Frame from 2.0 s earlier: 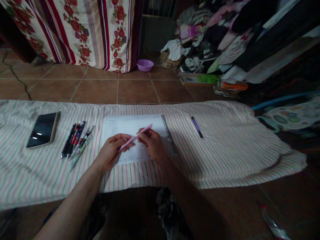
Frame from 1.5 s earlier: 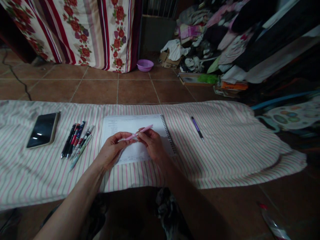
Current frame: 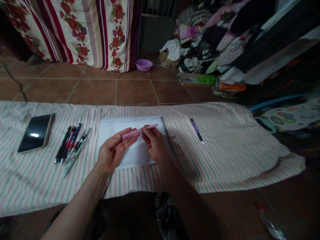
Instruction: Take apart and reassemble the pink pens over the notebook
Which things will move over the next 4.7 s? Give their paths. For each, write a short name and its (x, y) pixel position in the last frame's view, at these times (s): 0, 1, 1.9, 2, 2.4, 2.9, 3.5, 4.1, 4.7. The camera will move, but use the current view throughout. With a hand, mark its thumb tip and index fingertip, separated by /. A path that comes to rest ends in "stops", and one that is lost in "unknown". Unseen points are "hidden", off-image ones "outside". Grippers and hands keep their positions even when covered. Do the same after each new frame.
pink pen upper barrel: (130, 135) (124, 137) (124, 138) (123, 138) (123, 137) (120, 139) (117, 140) (119, 144) (118, 143)
left hand: (123, 134)/(131, 130) (130, 139)/(130, 133) (129, 139)/(130, 133) (129, 139)/(129, 134) (129, 139)/(127, 135) (127, 140)/(125, 136) (123, 140)/(121, 137) (117, 146)/(121, 142) (118, 145)/(120, 144)
right hand: (144, 128)/(146, 127) (140, 131)/(141, 130) (145, 128)/(141, 129) (144, 129)/(141, 129) (141, 129)/(140, 130) (141, 130)/(141, 131) (144, 129)/(146, 130) (146, 129)/(147, 131) (143, 131)/(144, 134)

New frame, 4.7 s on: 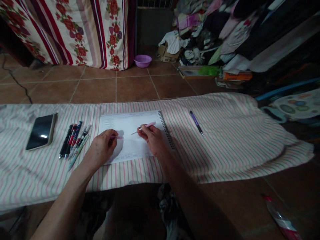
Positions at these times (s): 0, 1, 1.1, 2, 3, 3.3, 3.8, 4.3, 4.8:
pink pen body with refill: (148, 125) (146, 126) (146, 126) (143, 125) stops
pink pen upper barrel: (117, 137) (110, 138) (108, 139) (103, 139) (103, 134) (102, 134) (96, 134) stops
left hand: (116, 139)/(118, 138) (108, 141)/(112, 138) (107, 141)/(109, 138) (100, 139)/(101, 141) (106, 135)/(106, 136) (104, 135)/(105, 135) (96, 136)/(99, 134) (99, 140)/(104, 139) (97, 137)/(98, 133)
right hand: (141, 125)/(142, 127) (139, 125)/(140, 128) (139, 125)/(141, 128) (135, 125)/(137, 127) stops

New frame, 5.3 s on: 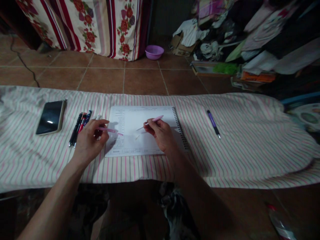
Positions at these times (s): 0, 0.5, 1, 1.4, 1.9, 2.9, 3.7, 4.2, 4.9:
pink pen body with refill: (155, 119) (153, 119) (153, 118) (154, 118) (155, 118) (161, 117) stops
pink pen upper barrel: (107, 130) (103, 130) (108, 129) (115, 128) stops
small white pen part: (137, 137) (137, 137) (137, 137) (137, 137) (137, 137) hidden (133, 126) (137, 126) (137, 126)
left hand: (108, 131)/(110, 124) (102, 130)/(102, 125) (108, 129)/(108, 127) (114, 128)/(115, 126) (116, 129)/(115, 126) (131, 131)/(132, 127) (129, 127)/(129, 125) (132, 129)/(133, 126) (133, 130)/(133, 126)
right hand: (148, 120)/(148, 123) (145, 119)/(146, 123) (145, 118)/(146, 121) (145, 119)/(146, 122) (147, 118)/(148, 121) (154, 117)/(154, 119) stops

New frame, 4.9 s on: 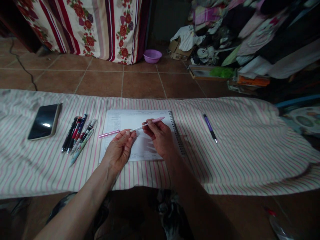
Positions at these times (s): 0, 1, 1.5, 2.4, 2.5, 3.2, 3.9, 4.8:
pink pen body with refill: (156, 120) (156, 120) (156, 120) (155, 122) (155, 122) (159, 119) stops
small white pen part: (132, 131) (132, 130) (132, 131) (131, 131) (131, 131) hidden hidden (141, 134)
left hand: (128, 134)/(128, 131) (128, 133)/(128, 131) (127, 134)/(128, 131) (133, 130)/(130, 129) (133, 130)/(130, 130) (142, 134)/(138, 133) (146, 137)/(143, 134) (146, 137)/(144, 133)
right hand: (148, 121)/(147, 123) (148, 121)/(146, 123) (147, 121)/(147, 122) (146, 122)/(148, 122) (146, 122)/(148, 122) (151, 122)/(153, 121) (154, 123)/(155, 122) (152, 124)/(152, 124)

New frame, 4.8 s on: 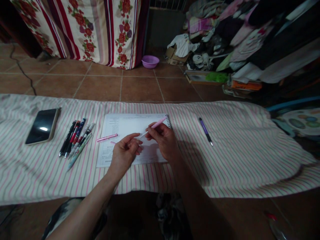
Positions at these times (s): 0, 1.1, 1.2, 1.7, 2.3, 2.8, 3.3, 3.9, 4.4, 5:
left hand: (143, 141)/(142, 136) (131, 136)/(129, 134) (131, 137)/(129, 134) (134, 137)/(131, 134) (134, 137)/(132, 134) (133, 138)/(132, 135) (135, 139)/(134, 135) (133, 138)/(132, 134) (134, 139)/(134, 134) (138, 138)/(135, 135)

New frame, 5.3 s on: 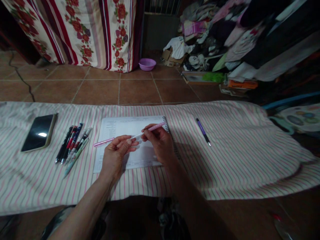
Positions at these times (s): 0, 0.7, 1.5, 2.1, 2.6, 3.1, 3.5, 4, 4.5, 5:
pink pen body with refill: (155, 127) (154, 128) (155, 128) (154, 129) (153, 128) (143, 130) (138, 131) (138, 129) (144, 125) (144, 125)
small white pen part: (133, 138) (132, 138) (130, 137) (125, 139) (118, 141) (124, 142) (123, 141) (123, 140) (128, 135) (128, 136)
left hand: (134, 141)/(131, 138) (132, 141)/(130, 137) (130, 140)/(129, 136) (131, 141)/(129, 134) (122, 141)/(123, 136) (122, 144)/(125, 139) (123, 142)/(121, 140) (124, 140)/(121, 139) (124, 140)/(124, 138) (125, 141)/(125, 139)
right hand: (144, 130)/(145, 130) (144, 131)/(145, 129) (144, 132)/(147, 129) (143, 134)/(146, 130) (144, 131)/(147, 128) (136, 133)/(135, 133) (129, 136)/(127, 136) (126, 138)/(126, 139) (133, 131)/(132, 132) (133, 132)/(131, 132)

